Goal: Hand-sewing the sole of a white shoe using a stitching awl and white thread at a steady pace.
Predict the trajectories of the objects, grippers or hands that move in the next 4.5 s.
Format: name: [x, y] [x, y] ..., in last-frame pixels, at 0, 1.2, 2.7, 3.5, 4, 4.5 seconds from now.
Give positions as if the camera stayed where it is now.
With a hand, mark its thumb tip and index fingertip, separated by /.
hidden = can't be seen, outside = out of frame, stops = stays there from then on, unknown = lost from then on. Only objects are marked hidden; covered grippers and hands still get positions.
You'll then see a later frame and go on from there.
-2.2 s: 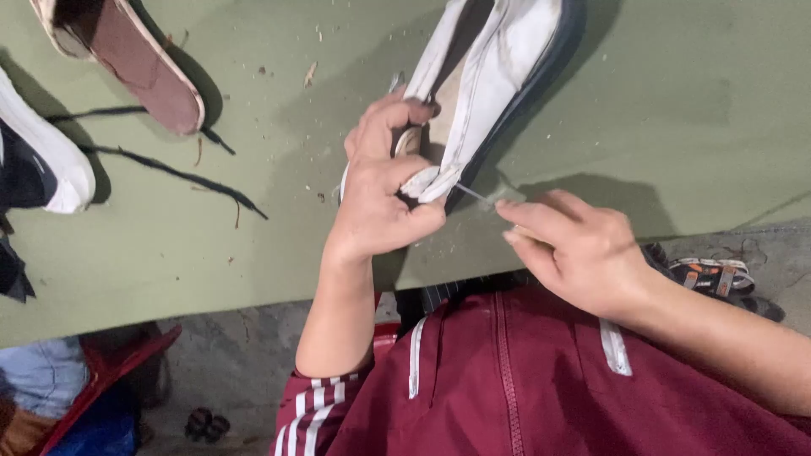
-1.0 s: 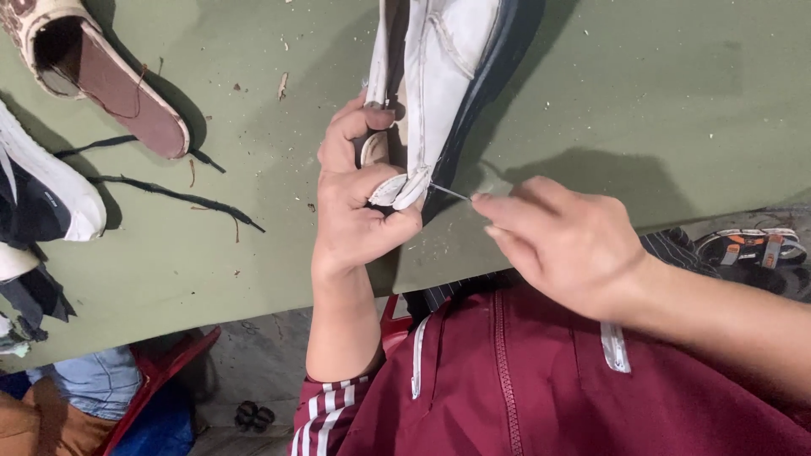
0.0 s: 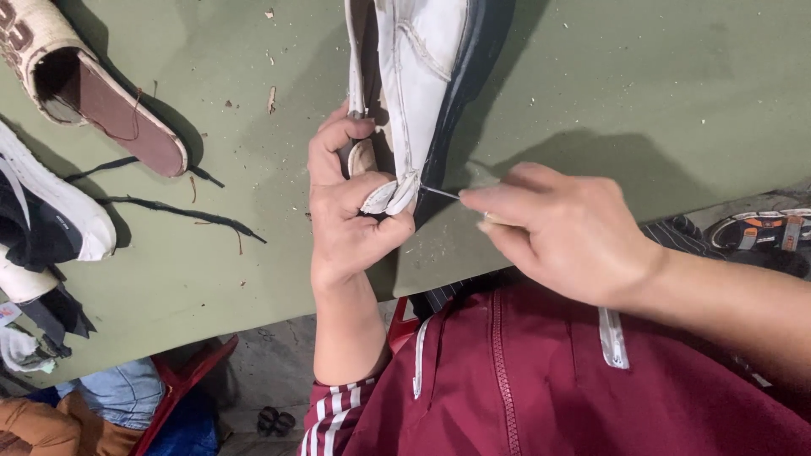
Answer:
white shoe with black sole: [408, 91] [413, 92] [406, 112] [416, 167] [415, 163] [408, 162]
wooden-handled stitching awl: [488, 213] [491, 213] [472, 225] [480, 236] stops
left hand: [405, 188]/[403, 194] [405, 192]/[405, 195] [404, 195]/[408, 230] [388, 276]/[411, 275] [406, 250]/[406, 264] [402, 268]/[407, 267]
right hand: [488, 214]/[468, 200] [482, 222]/[462, 195] [477, 229]/[473, 217] [492, 223]/[479, 236] [474, 253]/[491, 227] [474, 251]/[489, 224]

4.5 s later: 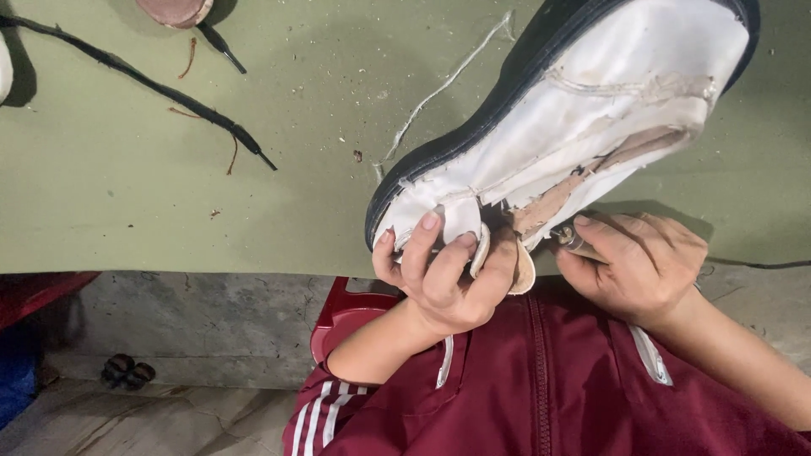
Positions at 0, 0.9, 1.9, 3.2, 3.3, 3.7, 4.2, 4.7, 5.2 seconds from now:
white shoe with black sole: [564, 129] [551, 122] [553, 112] [542, 106] [541, 106] [554, 115] [590, 150] [592, 157] [664, 210]
wooden-handled stitching awl: [570, 239] [574, 239] [584, 228] [570, 232] [577, 230] [575, 235] [563, 263] [569, 268] hidden
left hand: [499, 249]/[508, 250] [496, 215]/[499, 236] [482, 213]/[503, 221] [493, 202]/[504, 217] [494, 196]/[503, 216] [504, 208]/[512, 220] [502, 243]/[522, 254] [532, 241]/[519, 258] [530, 264]/[537, 294]
right hand: [559, 248]/[581, 224] [553, 245]/[577, 225] [590, 234]/[600, 228] [574, 252]/[572, 218] [571, 254]/[577, 216] [556, 243]/[582, 217] [540, 269]/[576, 246] [550, 269]/[576, 244] [563, 257]/[577, 246]

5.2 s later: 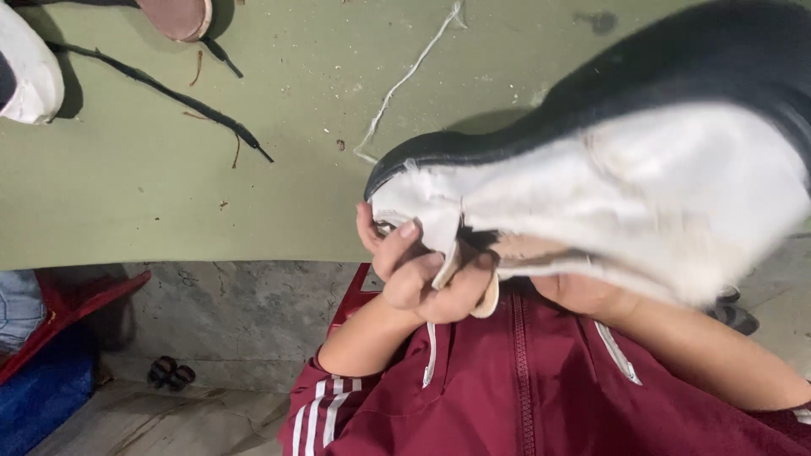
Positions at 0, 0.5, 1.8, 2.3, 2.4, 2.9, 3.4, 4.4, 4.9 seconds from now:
white shoe with black sole: [596, 177] [634, 195] [496, 285] [511, 256] [520, 244] [497, 244] [512, 223] [536, 221] [580, 158]
wooden-handled stitching awl: hidden hidden hidden hidden hidden hidden hidden [633, 317] [603, 337]
left hand: [478, 235]/[487, 264] [552, 283]/[527, 271] [394, 281]/[419, 278] [426, 285]/[428, 312] [437, 280]/[434, 303] [419, 327]/[446, 264] [440, 273]/[436, 284] [444, 265]/[453, 288] [536, 364]/[485, 249]
right hand: [530, 237]/[543, 226] [564, 214]/[574, 201] [632, 145]/[634, 128] [659, 121]/[661, 98] [666, 115]/[668, 91] [692, 99]/[695, 72] [709, 186]/[714, 141] [592, 247]/[589, 288] [550, 268]/[578, 318]

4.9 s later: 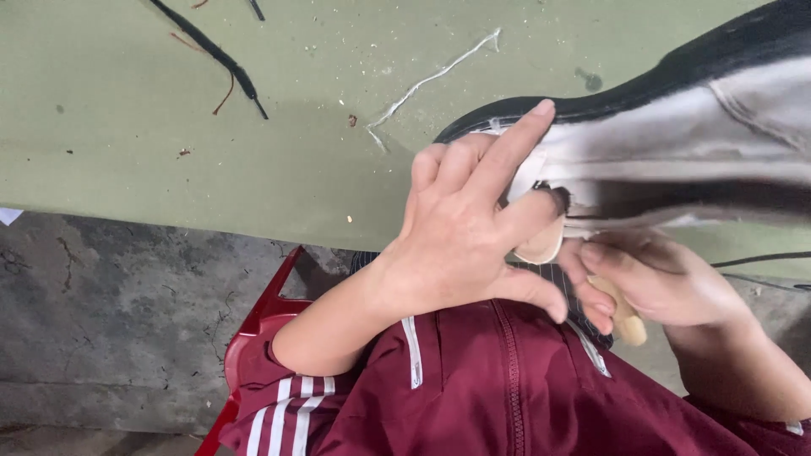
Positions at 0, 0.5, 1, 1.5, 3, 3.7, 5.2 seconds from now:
white shoe with black sole: [646, 146] [603, 128] [621, 144] [613, 149] [590, 131] [610, 127] [624, 138]
wooden-handled stitching awl: [615, 304] [565, 271] [557, 271] [540, 259] [674, 323] [573, 283] [554, 248]
left hand: [576, 318]/[534, 219] [553, 173]/[539, 167] [569, 168]/[556, 137] [518, 155]/[556, 114] [550, 139]/[550, 93] [562, 214]/[584, 120] [558, 194]/[544, 206]
right hand: [579, 244]/[587, 293] [552, 225]/[535, 224] [561, 245]/[534, 248] [538, 268]/[533, 247] [664, 323]/[660, 308] [569, 298]/[569, 259] [554, 267]/[560, 233]

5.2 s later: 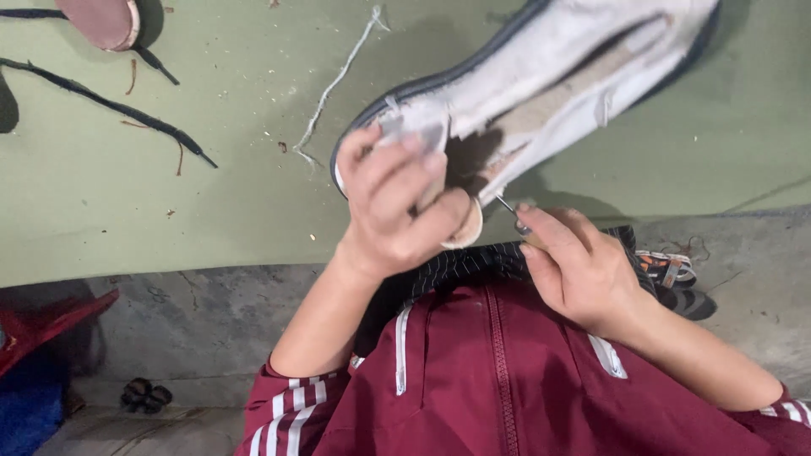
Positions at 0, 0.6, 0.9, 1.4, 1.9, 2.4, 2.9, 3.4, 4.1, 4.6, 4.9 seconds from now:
white shoe with black sole: [526, 104] [525, 112] [542, 129] [535, 155] [529, 145] [533, 203] [462, 182] [461, 213] [444, 173] [455, 148] [457, 147]
wooden-handled stitching awl: [525, 228] hidden hidden hidden hidden hidden hidden hidden hidden [469, 234] [476, 237]
left hand: [467, 187]/[458, 203] [443, 214]/[443, 219] [443, 219]/[448, 215] [403, 221]/[402, 233] [427, 221]/[419, 228] [420, 289]/[431, 265] [411, 271]/[401, 267] [409, 277]/[382, 306] [385, 229]/[397, 240] [386, 213]/[393, 195] [392, 207]/[394, 188]
right hand: [530, 248]/[526, 211] [536, 241]/[530, 219] [590, 207]/[555, 208] [571, 220]/[572, 223] [556, 224]/[567, 232] [541, 224]/[520, 221] [503, 235]/[497, 233] [502, 236]/[495, 243] [499, 225]/[465, 233] [479, 245]/[474, 219] [477, 240]/[479, 214]

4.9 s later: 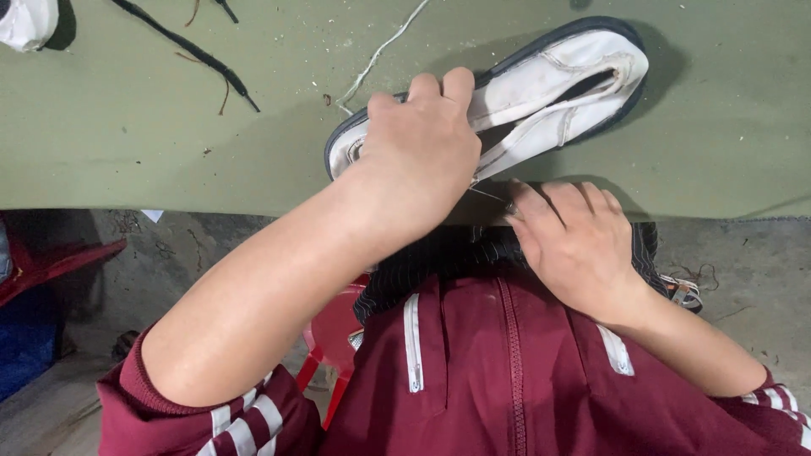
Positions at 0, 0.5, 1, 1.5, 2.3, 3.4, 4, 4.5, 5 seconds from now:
white shoe with black sole: [507, 117] [512, 96] [483, 77] [478, 58] [516, 85] [530, 149] [543, 122] [543, 114] [549, 113]
wooden-handled stitching awl: [511, 209] [525, 205] [529, 194] [537, 191] [567, 198] hidden [565, 217] [559, 223] [549, 225]
left hand: [432, 169]/[436, 152] [435, 140]/[425, 144] [435, 123]/[419, 138] [469, 164]/[443, 147] [487, 190]/[465, 166] [480, 245]/[459, 221] [496, 216]/[491, 206] [489, 191]/[493, 193] [490, 194]/[493, 204]
right hand: [512, 213]/[517, 187] [522, 215]/[529, 186] [526, 206]/[534, 171] [536, 201]/[541, 173] [556, 213]/[569, 183] [639, 250]/[629, 228] [559, 224]/[566, 200] [552, 235]/[558, 204] [543, 237]/[545, 208]

